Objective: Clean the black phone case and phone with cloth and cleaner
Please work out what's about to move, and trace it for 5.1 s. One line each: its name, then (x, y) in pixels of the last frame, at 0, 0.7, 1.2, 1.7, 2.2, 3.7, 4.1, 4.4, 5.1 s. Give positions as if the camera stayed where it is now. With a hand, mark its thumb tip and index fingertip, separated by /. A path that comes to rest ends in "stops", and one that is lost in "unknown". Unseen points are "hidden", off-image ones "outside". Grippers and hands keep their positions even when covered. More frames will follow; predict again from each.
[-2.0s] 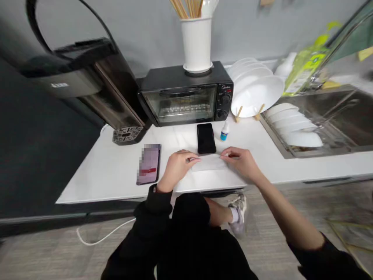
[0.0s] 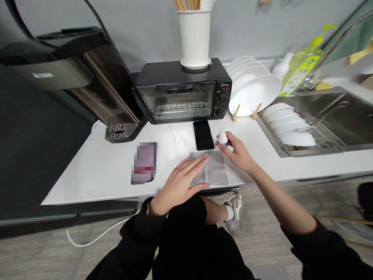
small spray bottle of cleaner: (223, 140) (260, 221) (250, 183) (217, 162) (218, 162) hidden (220, 247) (240, 139) (238, 121)
left hand: (210, 187)/(211, 161) (172, 239)/(168, 258) (186, 230)/(186, 243) (185, 231)/(184, 245) (185, 231)/(184, 244) (229, 269)/(201, 269) (206, 250)/(209, 254) (209, 232)/(213, 238) (198, 165)/(197, 164)
right hand: (219, 146)/(217, 142) (249, 225)/(249, 222) (247, 178)/(236, 163) (216, 163)/(208, 156) (216, 164)/(210, 158) (219, 274)/(201, 256) (217, 247)/(204, 237) (235, 143)/(247, 120) (238, 138)/(232, 134)

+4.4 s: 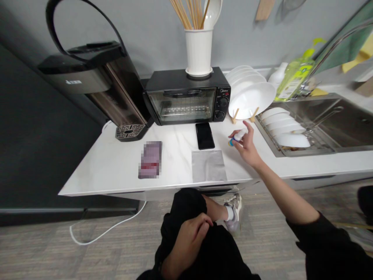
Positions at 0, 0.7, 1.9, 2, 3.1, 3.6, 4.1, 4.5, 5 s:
small spray bottle of cleaner: (237, 138) (236, 125) stops
black smartphone: (205, 135) (205, 135) (206, 134) (206, 134) (207, 125) (207, 124) (212, 122) (211, 126) (212, 127)
black translucent phone case: hidden hidden (206, 135) (206, 135) (208, 126) (208, 125) (213, 123) (210, 133) (211, 134)
left hand: (208, 222)/(213, 229) (199, 161)/(198, 160) (200, 143)/(198, 130) (202, 144)/(198, 130) (204, 137)/(197, 123) (206, 137)/(197, 125) (213, 137)/(203, 123) (214, 139)/(205, 124) (214, 137)/(209, 122)
right hand: (233, 142)/(244, 122) (235, 138)/(230, 134) (214, 118)/(208, 123) (215, 118)/(209, 123) (222, 111)/(213, 113) (221, 115)/(216, 117) (220, 114)/(211, 120) (227, 110)/(213, 107) (225, 110)/(219, 115)

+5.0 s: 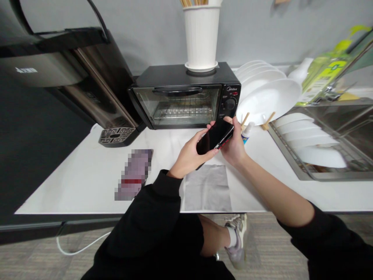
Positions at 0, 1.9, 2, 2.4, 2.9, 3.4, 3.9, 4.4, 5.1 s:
gray cleaning cloth: (207, 187) (207, 187) (207, 187) (207, 187) (221, 182) (211, 170) (215, 165) (216, 167) (212, 165)
black smartphone: (214, 137) (200, 148) (199, 145) (204, 146) stops
black translucent phone case: (213, 146) (225, 168) (219, 163) (200, 160) (189, 179) (199, 180) (203, 176) (203, 177) (201, 182)
left hand: (216, 150)/(211, 130) (208, 147)/(209, 144) (207, 145)/(208, 140) (199, 177)/(187, 152) (189, 192)/(177, 169) (200, 194)/(189, 162) (203, 194)/(192, 161) (203, 193)/(191, 162) (199, 192)/(191, 162)
right hand: (234, 115)/(224, 121) (224, 125)/(212, 133) (226, 124)/(210, 129) (226, 130)/(208, 127) (233, 168)/(236, 171) (205, 188)/(205, 166) (216, 185)/(214, 164) (215, 185)/(213, 169) (194, 195)/(201, 171)

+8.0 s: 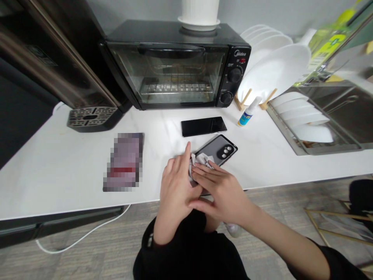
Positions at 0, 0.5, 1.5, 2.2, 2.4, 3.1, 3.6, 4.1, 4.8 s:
gray cleaning cloth: (200, 163) (207, 156) (220, 145) (207, 151) (204, 165) (221, 145) (223, 151) (217, 163) (227, 150)
black translucent phone case: (213, 155) (219, 151) (209, 160) (203, 164) (212, 154) (208, 161) (210, 163) stops
left hand: (199, 176)/(188, 143) (203, 173)/(193, 141) (210, 176)/(193, 142) (205, 176)/(190, 143) (206, 176)/(189, 144) (211, 178)/(194, 143) (211, 181)/(195, 145) stops
right hand: (186, 208)/(188, 178) (192, 186)/(197, 161) (213, 166)/(217, 144) (190, 187)/(200, 154) (202, 201)/(199, 178) (219, 161)/(218, 149) (222, 166)/(220, 154) (220, 186)/(214, 171) (224, 164)/(223, 151)

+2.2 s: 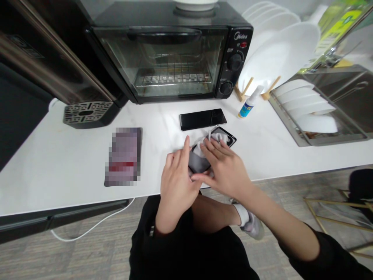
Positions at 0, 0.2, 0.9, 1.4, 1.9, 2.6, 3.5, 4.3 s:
gray cleaning cloth: (207, 145) (204, 158) (221, 138) (223, 144) (217, 157) (227, 143) (204, 164) (219, 139)
black translucent phone case: (203, 158) (211, 148) (208, 154) (210, 156) (210, 157) (211, 156) (213, 151) (209, 157)
left hand: (204, 169)/(189, 136) (206, 169)/(188, 137) (211, 171)/(193, 137) (210, 174)/(194, 139) (211, 176)/(194, 139) (211, 175)/(195, 139) (205, 173)/(194, 141) (211, 173)/(199, 140)
right hand: (190, 180)/(199, 147) (202, 194)/(199, 171) (219, 154)/(218, 142) (222, 159)/(220, 147) (220, 179)/(214, 165) (224, 157)/(223, 144) (202, 187)/(198, 177) (211, 161)/(213, 141)

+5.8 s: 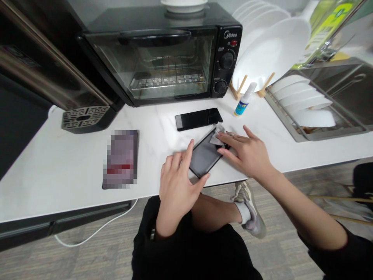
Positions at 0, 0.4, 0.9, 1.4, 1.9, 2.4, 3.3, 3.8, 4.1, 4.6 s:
gray cleaning cloth: (217, 136) (204, 155) (197, 158) (197, 161) (196, 159) (196, 158) (216, 135) (203, 148) (212, 138) (218, 137)
left hand: (208, 171)/(192, 140) (207, 170)/(190, 139) (198, 169)/(186, 140) (199, 170)/(188, 140) (198, 170)/(190, 141) (197, 171)/(189, 140) (204, 171)/(193, 142) (201, 172)/(192, 141) (205, 172)/(190, 141) (206, 173)/(189, 141)
right hand: (216, 152)/(215, 140) (209, 179)/(204, 162) (192, 208)/(191, 168) (190, 204)/(189, 173) (187, 199)/(187, 172) (189, 188)/(187, 169) (210, 157)/(209, 144) (202, 171)/(199, 156) (209, 159)/(208, 144) (206, 157)/(211, 138)

